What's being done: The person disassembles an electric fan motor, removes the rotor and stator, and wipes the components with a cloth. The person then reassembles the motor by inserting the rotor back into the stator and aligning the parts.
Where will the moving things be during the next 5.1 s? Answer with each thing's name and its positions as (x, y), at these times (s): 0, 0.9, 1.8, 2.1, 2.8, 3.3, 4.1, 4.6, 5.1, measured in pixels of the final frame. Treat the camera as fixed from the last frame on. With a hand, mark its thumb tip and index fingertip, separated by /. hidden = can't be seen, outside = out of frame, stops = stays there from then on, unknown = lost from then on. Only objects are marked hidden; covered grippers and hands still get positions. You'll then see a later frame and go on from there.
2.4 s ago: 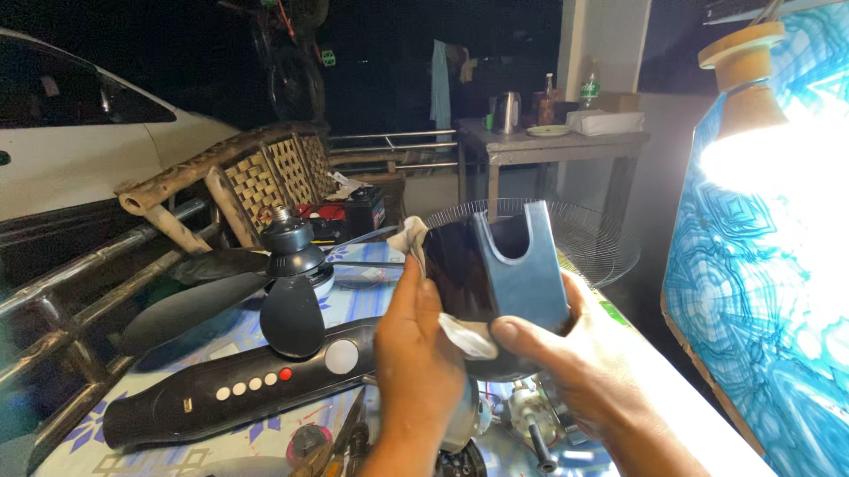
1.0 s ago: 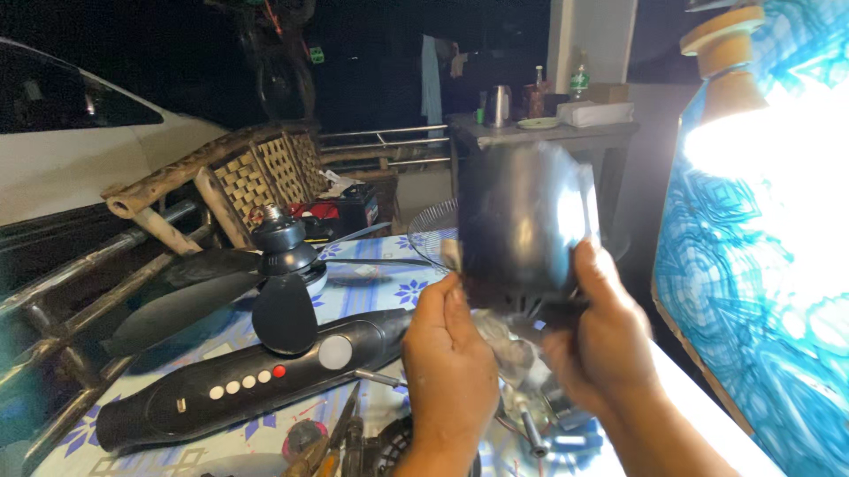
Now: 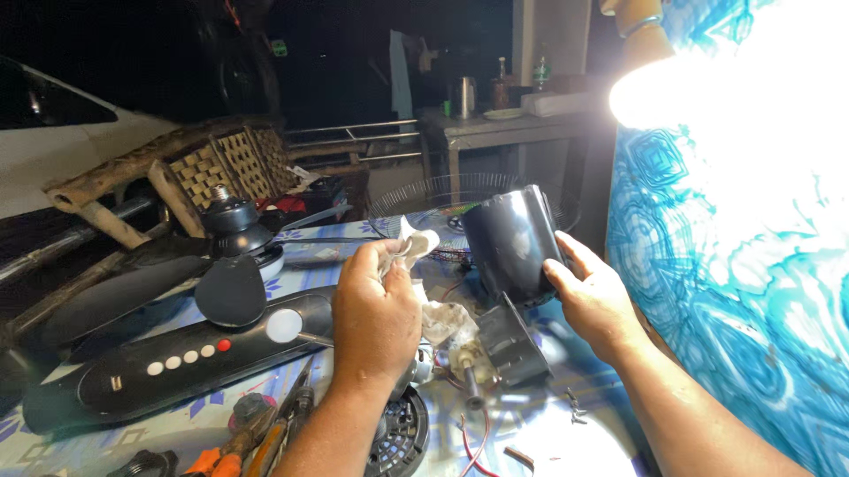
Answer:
black plastic motor cover: (513, 246) (452, 250) stops
stained white cloth: (427, 291) (403, 277) (482, 322) (484, 331) (467, 414) (455, 372) (482, 404) (472, 328) (488, 317)
white gearbox with black housing: (497, 350) (497, 350) (516, 347) (511, 347) (508, 346) (501, 347) (513, 351) (516, 352) (521, 353)
left hand: (400, 259)/(399, 247) (368, 244)/(372, 240) (486, 343)/(482, 328) (471, 329)/(473, 316) (439, 372)/(490, 351) (447, 314)/(449, 308) (459, 347)/(488, 313) (452, 358)/(490, 317) (475, 355)/(509, 311)
right hand: (547, 264)/(554, 235) (524, 274)/(529, 251) (501, 302)/(496, 292) (499, 305)/(492, 293) (498, 304)/(491, 294) (501, 308)/(490, 291) (523, 310)/(501, 295) (523, 310)/(499, 289) (519, 307)/(494, 288)

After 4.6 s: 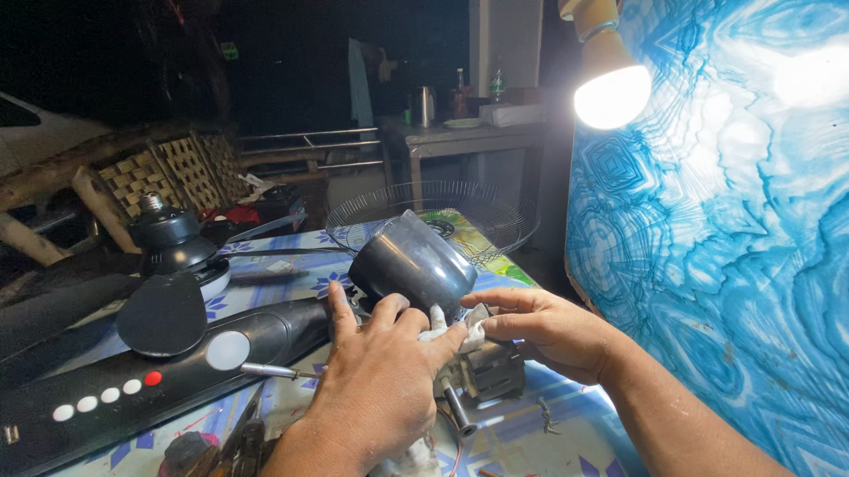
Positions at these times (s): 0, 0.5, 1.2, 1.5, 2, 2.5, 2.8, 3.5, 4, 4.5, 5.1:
stained white cloth: (435, 347) (451, 335) (457, 338) (459, 337) (467, 321) (424, 431) (431, 408) (465, 308) (463, 320) (448, 306) (453, 298)
white gearbox with black housing: (482, 368) (487, 370) (489, 370) (490, 367) (494, 366) (475, 363) (464, 355) (489, 355) (488, 357) (480, 350) (485, 350)
left hand: (415, 381)/(454, 334) (439, 376)/(474, 327) (438, 386)/(475, 334) (447, 375)/(483, 323) (450, 378)/(471, 312) (415, 346)/(428, 328) (404, 304)/(399, 293) (474, 355)/(481, 348) (465, 374)/(476, 335) (446, 386)/(445, 314) (457, 391)/(443, 306)
right hand: (487, 326)/(463, 304) (484, 323)/(458, 303) (483, 311)/(458, 299) (483, 310)/(458, 298) (485, 309)/(461, 300) (498, 356)/(463, 310) (500, 392)/(467, 300) (496, 334)/(467, 288) (493, 349)/(462, 296) (495, 359)/(460, 299) (501, 368)/(463, 302)

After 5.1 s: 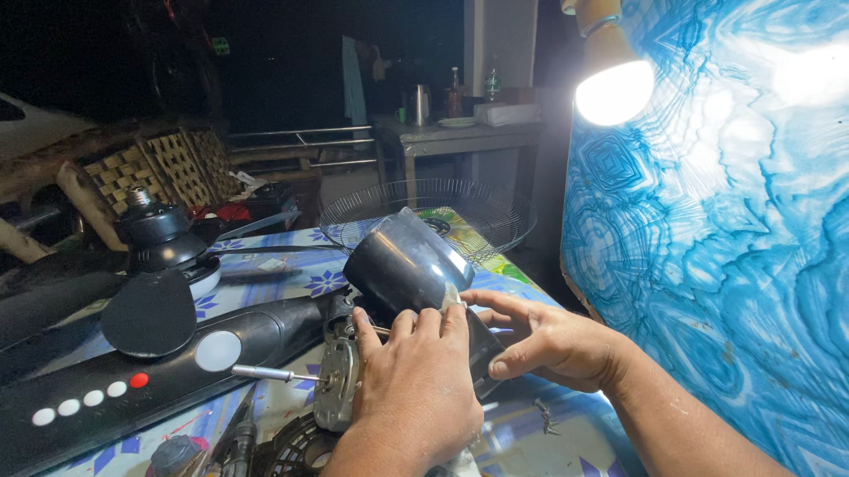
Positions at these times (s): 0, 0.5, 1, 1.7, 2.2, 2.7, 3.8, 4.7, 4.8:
stained white cloth: (451, 299) (448, 465) (448, 316) (453, 308) (434, 375) (454, 308) (449, 433) (438, 465) (443, 333)
white gearbox with black housing: (483, 352) (475, 355) (475, 358) (476, 359) (461, 352) (475, 360) (467, 353) stops
left hand: (455, 395)/(440, 307) (442, 395)/(447, 310) (430, 401)/(451, 328) (444, 400)/(469, 328) (416, 348)/(427, 336) (453, 378)/(471, 343) (431, 364)/(453, 341) (420, 396)/(447, 324) (430, 408)/(469, 323)
right hand: (500, 372)/(461, 304) (499, 369)/(458, 302) (491, 362)/(454, 300) (491, 359)/(449, 304) stops

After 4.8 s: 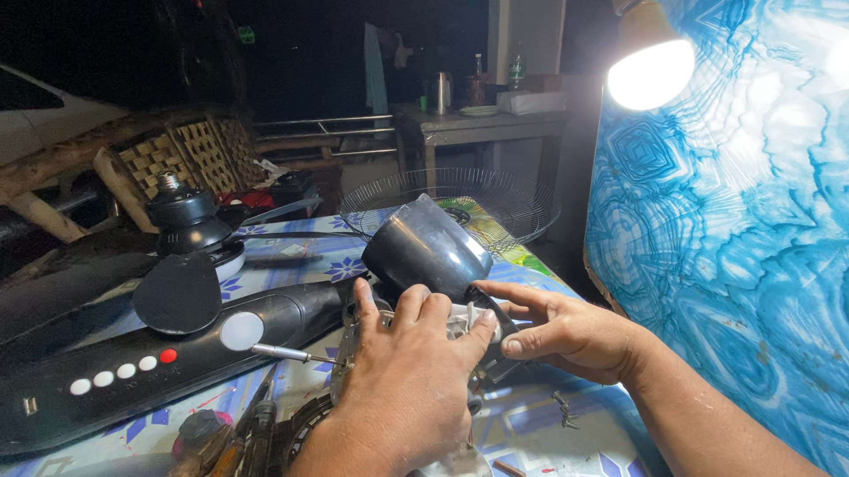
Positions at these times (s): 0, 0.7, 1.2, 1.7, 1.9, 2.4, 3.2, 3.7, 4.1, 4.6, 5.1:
stained white cloth: (464, 322) (471, 427) (466, 439) (479, 343) (475, 334) (446, 419) (509, 330) (487, 324) (415, 378) (332, 308) (369, 397)
white gearbox with black housing: (492, 344) (492, 340) (489, 332) (487, 326) (486, 322) (477, 340) (488, 307) (471, 302) (469, 335) (472, 340) (478, 339)
left hand: (450, 397)/(490, 313) (456, 376)/(489, 333) (454, 389)/(491, 350) (469, 383)/(500, 372) (460, 370)/(507, 347) (439, 320)/(451, 294) (504, 355)/(513, 329) (487, 333)/(463, 286) (414, 272)/(428, 269) (259, 222)/(231, 226) (375, 303)/(367, 280)
right hand: (507, 349)/(472, 287) (505, 336)/(474, 288) (505, 334)/(477, 288) (503, 333)/(475, 289) (501, 322)/(477, 289) (499, 327)/(474, 290) (486, 299)/(463, 273) (490, 299)/(464, 280) (492, 316)/(468, 292) (502, 311)/(489, 308) (486, 350)/(482, 289)

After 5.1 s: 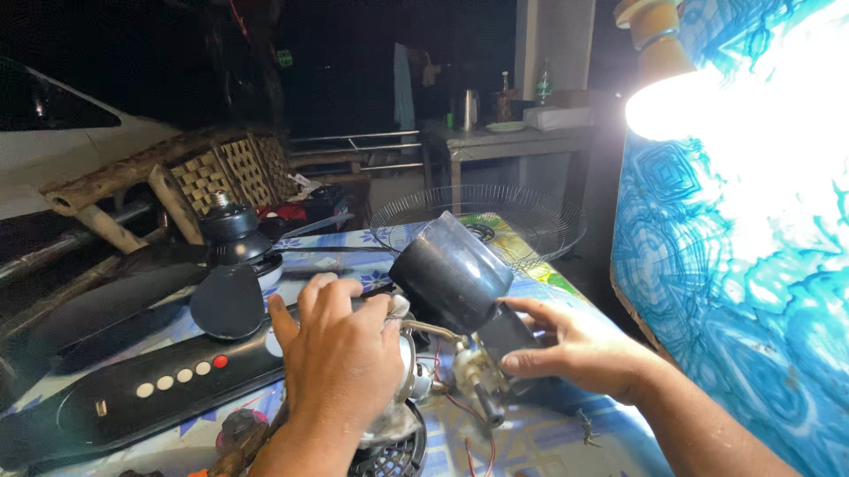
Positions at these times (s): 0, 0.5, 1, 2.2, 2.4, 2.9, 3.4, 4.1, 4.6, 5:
stained white cloth: (394, 404) (445, 402) (458, 439) (435, 451) (435, 435) (394, 376) (356, 397) (330, 444) (311, 463) (361, 460)
white gearbox with black housing: (496, 352) (502, 315) (505, 322) (504, 346) (500, 343) (497, 342) (470, 379) stops
left hand: (399, 316)/(393, 294) (448, 316)/(445, 303) (469, 337)/(479, 313) (432, 354)/(433, 337) (428, 328)/(425, 330) (362, 288)/(349, 282) (330, 312)/(316, 314) (310, 397)/(299, 402) (259, 389)/(257, 380) (297, 439)/(261, 429)
right hand: (505, 363)/(500, 303) (518, 311)/(494, 269) (513, 330)/(492, 271) (533, 345)/(511, 300) (530, 342)/(505, 293) (534, 341)/(505, 289) (438, 393)/(433, 314) outside/(306, 403) outside (379, 457)/(390, 444)

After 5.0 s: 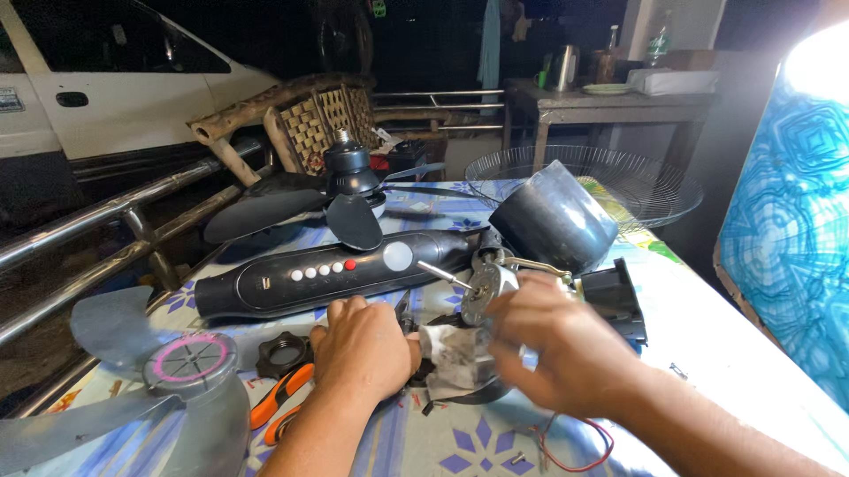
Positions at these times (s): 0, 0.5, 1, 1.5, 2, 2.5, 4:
white gearbox with black housing: (608, 302) (590, 304) (592, 295) (626, 273) (627, 270) (627, 268) (623, 279)
black-handled screwdriver: hidden hidden (392, 268) (560, 235) (562, 238) (562, 239) (602, 270)
left hand: (419, 339)/(385, 328) (413, 327)/(388, 324) (390, 282)/(366, 290) (543, 256)/(536, 242) (540, 262)/(538, 245) (535, 260)/(534, 244) (583, 288)/(583, 268)
right hand: (502, 357)/(508, 350) (570, 283)/(601, 248) (579, 312)/(604, 231) (640, 269)/(608, 246) (646, 272)/(614, 235) (643, 258)/(605, 243) (646, 276)/(603, 255)

